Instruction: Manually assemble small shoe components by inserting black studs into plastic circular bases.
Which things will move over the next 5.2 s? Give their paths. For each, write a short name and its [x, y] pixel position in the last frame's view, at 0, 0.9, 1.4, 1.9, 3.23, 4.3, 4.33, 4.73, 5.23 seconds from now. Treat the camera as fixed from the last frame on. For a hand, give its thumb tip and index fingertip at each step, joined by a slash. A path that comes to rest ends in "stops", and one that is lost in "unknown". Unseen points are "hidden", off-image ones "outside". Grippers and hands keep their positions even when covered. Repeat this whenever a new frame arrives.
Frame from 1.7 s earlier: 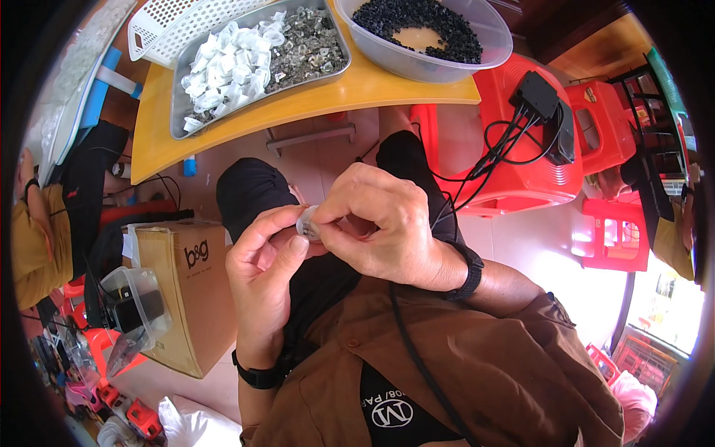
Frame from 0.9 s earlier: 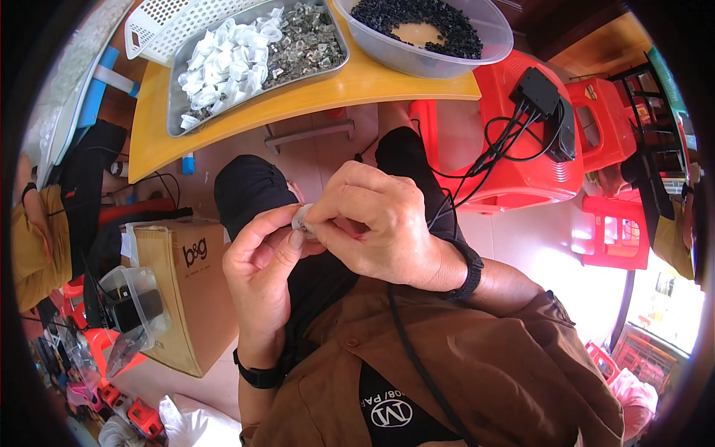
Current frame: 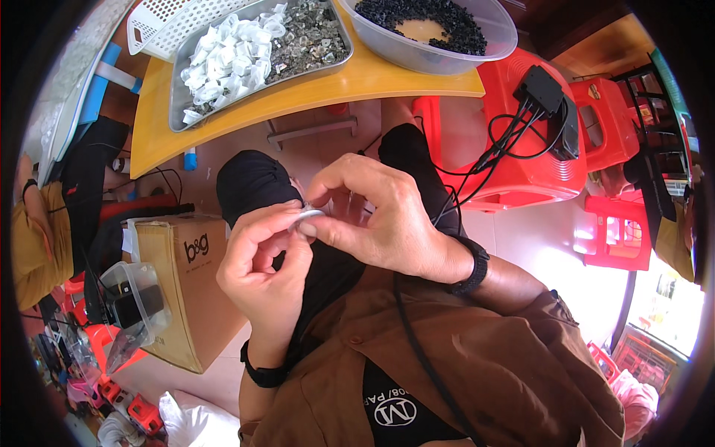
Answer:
white round plastic base: [305, 216] [297, 216] [297, 219] [297, 222] [294, 207] [277, 219] [277, 219] [280, 220] [295, 209]
left hand: [298, 228]/[289, 212] [299, 221]/[285, 204] [290, 225]/[287, 205] [290, 228]/[286, 214] [289, 222]/[283, 186] [269, 215]/[264, 202] [268, 216]/[264, 203] [273, 215]/[272, 204] [282, 213]/[283, 191]
right hand: [313, 221]/[316, 204] [307, 211]/[306, 201] [311, 218]/[306, 205] [313, 227]/[305, 213] [313, 221]/[303, 201] [447, 33]/[440, 30] [446, 36]/[440, 34] [439, 46]/[432, 42] [442, 24]/[437, 19]

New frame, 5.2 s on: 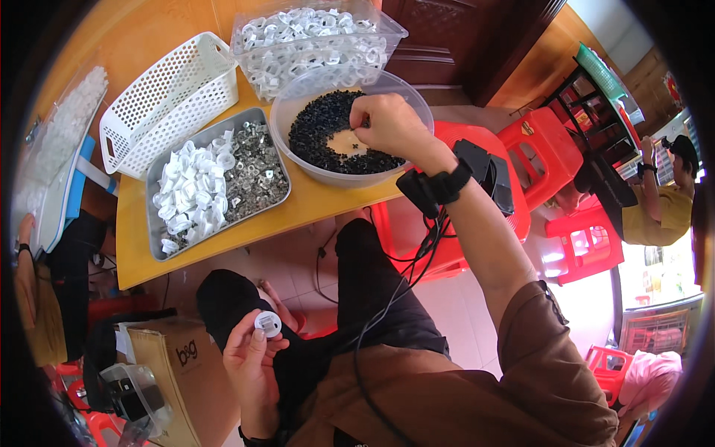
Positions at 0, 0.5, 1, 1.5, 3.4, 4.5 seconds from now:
white round plastic base: [268, 324] [287, 326] [290, 336] [288, 339] [287, 326] [287, 327]
small black stud: [366, 121] [309, 276] [292, 331] hidden [293, 331] [291, 334]
left hand: [258, 329]/[256, 310] [275, 327]/[274, 309] [292, 336]/[290, 325] [289, 335]/[285, 326] stops
right hand: [365, 131]/[360, 127] [324, 279]/[317, 266] [304, 325]/[286, 320] [298, 335]/[282, 332] [301, 327]/[301, 325] [305, 332]/[297, 327]

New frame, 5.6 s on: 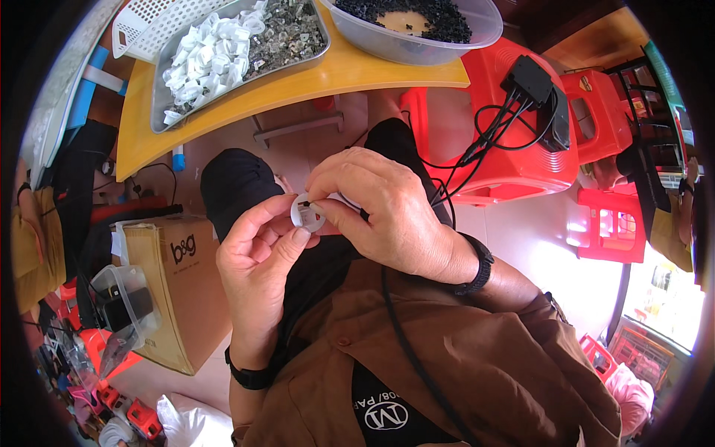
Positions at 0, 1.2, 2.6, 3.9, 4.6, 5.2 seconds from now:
white round plastic base: [307, 212] [310, 205] [301, 201] [302, 198] [321, 204] [302, 206]
left hand: [303, 227]/[294, 194] [304, 220]/[294, 190] [299, 216]/[287, 190] [297, 213]/[286, 189] [316, 216]/[304, 200] [298, 215]/[287, 201]
right hand: [327, 203]/[324, 191] [326, 195]/[319, 185] [317, 200]/[315, 173] [314, 202]/[307, 180] [328, 201]/[323, 185] [316, 205]/[315, 189]

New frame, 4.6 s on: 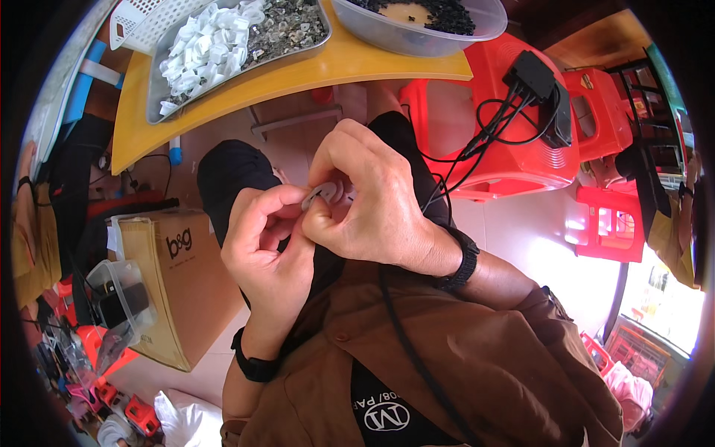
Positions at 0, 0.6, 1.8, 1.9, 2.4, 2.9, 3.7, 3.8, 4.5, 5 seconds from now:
white round plastic base: [320, 196] [299, 197] [288, 206] [286, 207] [303, 185] [280, 199] [333, 5] outside hidden hidden
left hand: [314, 208]/[302, 191] [295, 206]/[284, 192] [291, 205]/[276, 195] [290, 206]/[275, 197] [289, 201]/[272, 177] [281, 205]/[271, 196] [269, 188]/[258, 176] [269, 190]/[259, 179] [271, 192]/[266, 182] [260, 194]/[259, 189]
right hand: [326, 192]/[321, 175] [314, 196]/[313, 180] [308, 210]/[302, 194] [307, 210]/[299, 195] [321, 188]/[315, 166] [304, 197]/[296, 183] [355, 0]/outside outside [267, 39]/[255, 35] [262, 38]/[253, 41]

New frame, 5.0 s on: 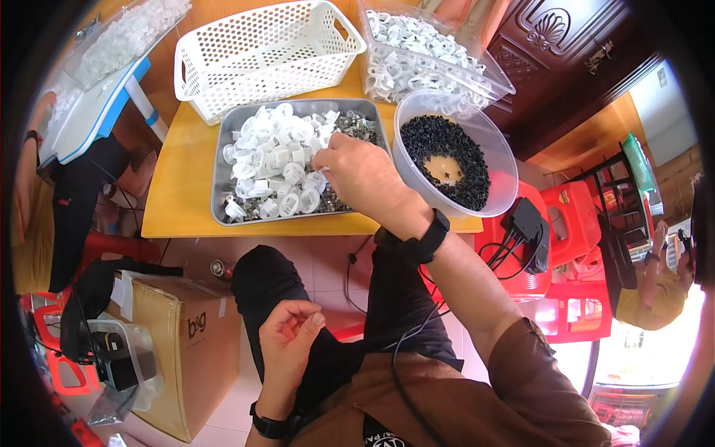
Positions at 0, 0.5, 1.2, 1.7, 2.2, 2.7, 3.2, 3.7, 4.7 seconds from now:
white round plastic base: hidden [332, 200] [320, 315] [310, 313] [320, 318] [331, 321] [344, 327] [336, 338] [348, 320]
small metal clip: hidden hidden hidden hidden [348, 176] [370, 281] [374, 306] [382, 311] [372, 318]
left hand: [318, 315]/[314, 310] [322, 314]/[318, 305] [316, 320]/[318, 297] [301, 317]/[305, 297] [310, 321]/[316, 299] [321, 326]/[324, 307] [334, 328]/[340, 309] [316, 321]/[339, 327] [352, 331]/[342, 301]
right hand: [333, 167]/[323, 166] [351, 200]/[352, 193] [369, 221]/[365, 215] [353, 173]/[350, 167] [354, 175]/[350, 167] [375, 277]/[364, 276] [381, 302]/[371, 298] [387, 304]/[378, 300] [382, 320]/[376, 311]

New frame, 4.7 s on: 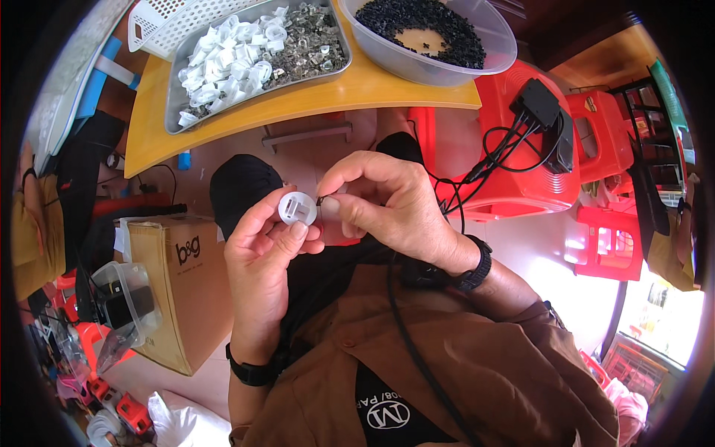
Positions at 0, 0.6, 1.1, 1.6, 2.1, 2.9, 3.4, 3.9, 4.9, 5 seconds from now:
white round plastic base: [297, 209] [308, 213] [310, 213] [312, 218] [322, 218] [317, 228] [308, 223] stops
small metal clip: [320, 201] hidden hidden [324, 220] [326, 222] hidden hidden hidden hidden hidden
left hand: [300, 221]/[292, 188] [306, 224]/[305, 192] [292, 217]/[303, 195] [290, 217]/[300, 195] [299, 219]/[310, 194] [311, 228]/[310, 203] [301, 223]/[303, 202] [297, 223]/[293, 210] stops
right hand: [333, 204]/[324, 192] [323, 220]/[318, 216] [331, 223]/[321, 217] [342, 216]/[330, 209] [341, 216]/[331, 209] [335, 223]/[329, 220] [333, 236]/[326, 222] [331, 232]/[325, 198] [327, 242]/[322, 206] [327, 244]/[322, 205]

